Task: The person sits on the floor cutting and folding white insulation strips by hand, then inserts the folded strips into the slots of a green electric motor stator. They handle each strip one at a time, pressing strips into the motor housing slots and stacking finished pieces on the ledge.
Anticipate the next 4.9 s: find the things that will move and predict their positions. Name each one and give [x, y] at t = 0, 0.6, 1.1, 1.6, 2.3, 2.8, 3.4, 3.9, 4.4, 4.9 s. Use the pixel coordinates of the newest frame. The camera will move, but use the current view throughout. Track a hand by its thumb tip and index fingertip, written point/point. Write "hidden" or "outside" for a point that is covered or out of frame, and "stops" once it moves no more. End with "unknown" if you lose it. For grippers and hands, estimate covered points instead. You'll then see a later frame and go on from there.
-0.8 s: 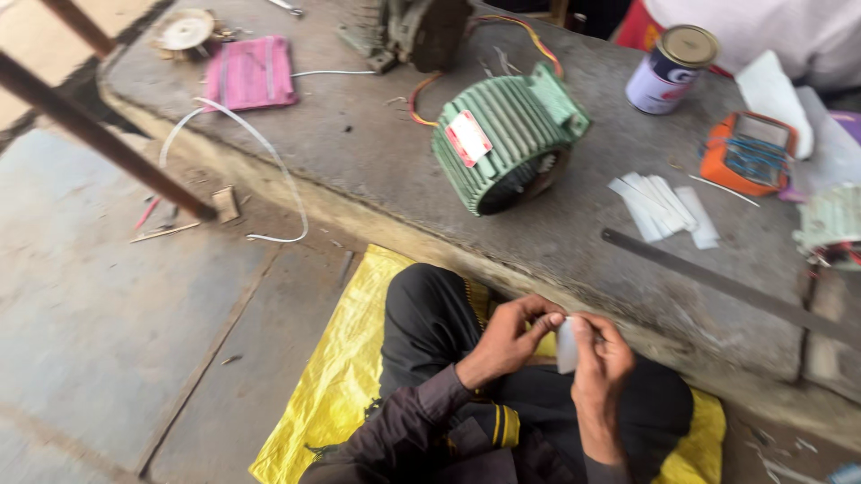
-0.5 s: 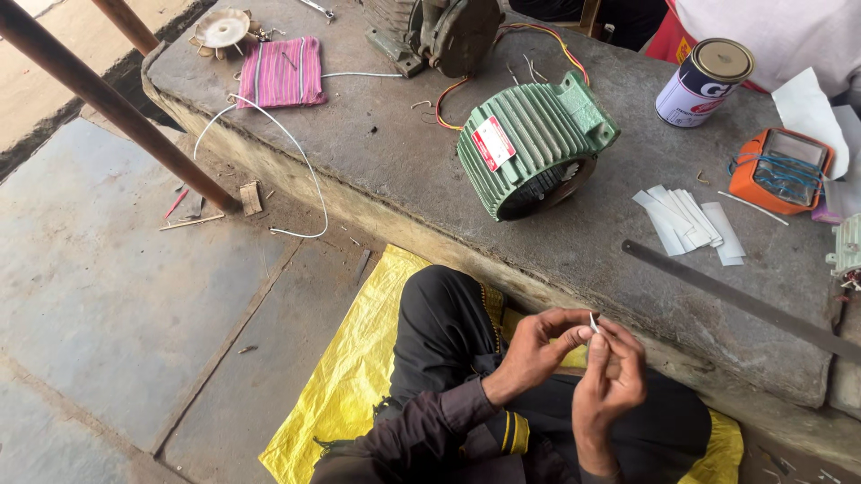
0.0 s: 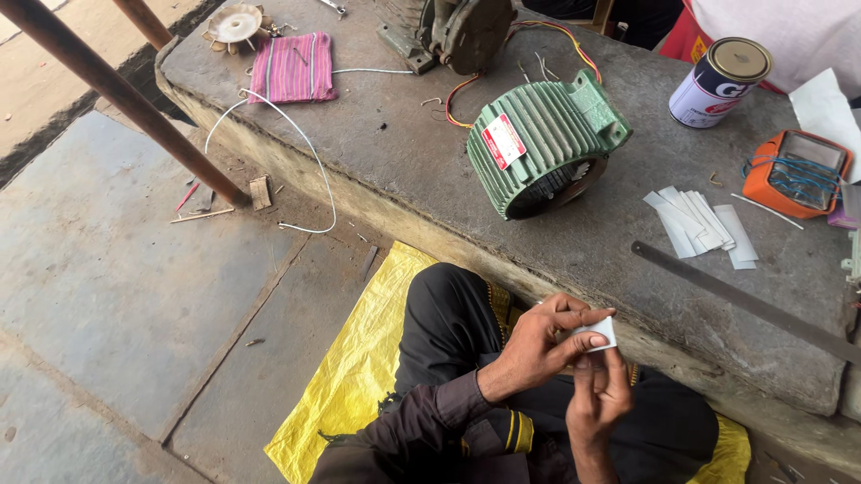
white insulation strip: [596, 335] [599, 355] [607, 361] [589, 380] [586, 383] [584, 390] [574, 358] [554, 351] [557, 339] [567, 358]
left hand: [600, 343]/[607, 313] [576, 337]/[600, 327] [572, 347]/[590, 344] [573, 359]/[613, 354] [572, 371]/[607, 352] [581, 372]/[590, 361] [563, 360]/[570, 338] [546, 349]/[549, 329] [543, 346]/[550, 317] [549, 359]/[557, 334]
right hand: [586, 356]/[602, 330] [590, 371]/[597, 335] [578, 371]/[595, 343] [568, 415]/[581, 359] [573, 420]/[588, 352] [555, 399]/[568, 353] [560, 361]/[581, 334] [545, 348]/[556, 333] [556, 351]/[565, 338] [550, 361]/[573, 333]

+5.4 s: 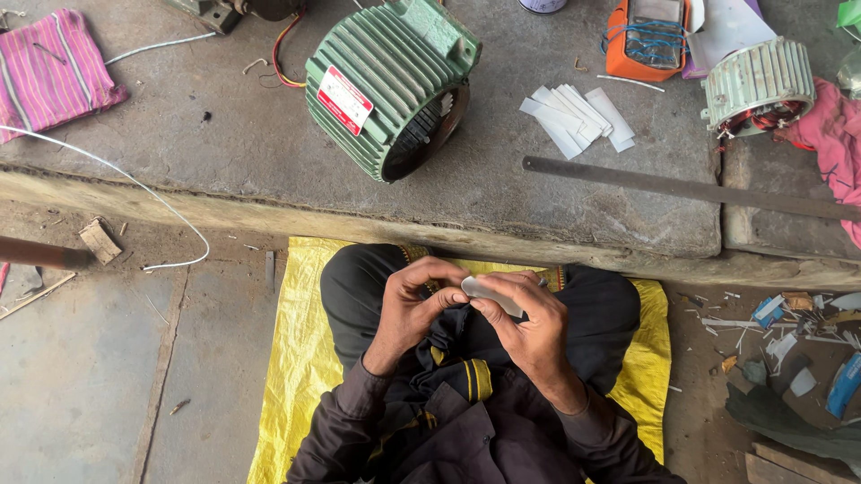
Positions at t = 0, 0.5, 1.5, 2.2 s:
white insulation strip: [492, 296] [443, 164] hidden [437, 159]
left hand: [461, 297]/[453, 282] [430, 296]/[385, 304] [413, 282]/[382, 306] [417, 280]/[386, 302]
right hand: [477, 300]/[485, 277] [431, 164]/[437, 149] [418, 151]/[432, 119] [422, 160]/[441, 127]

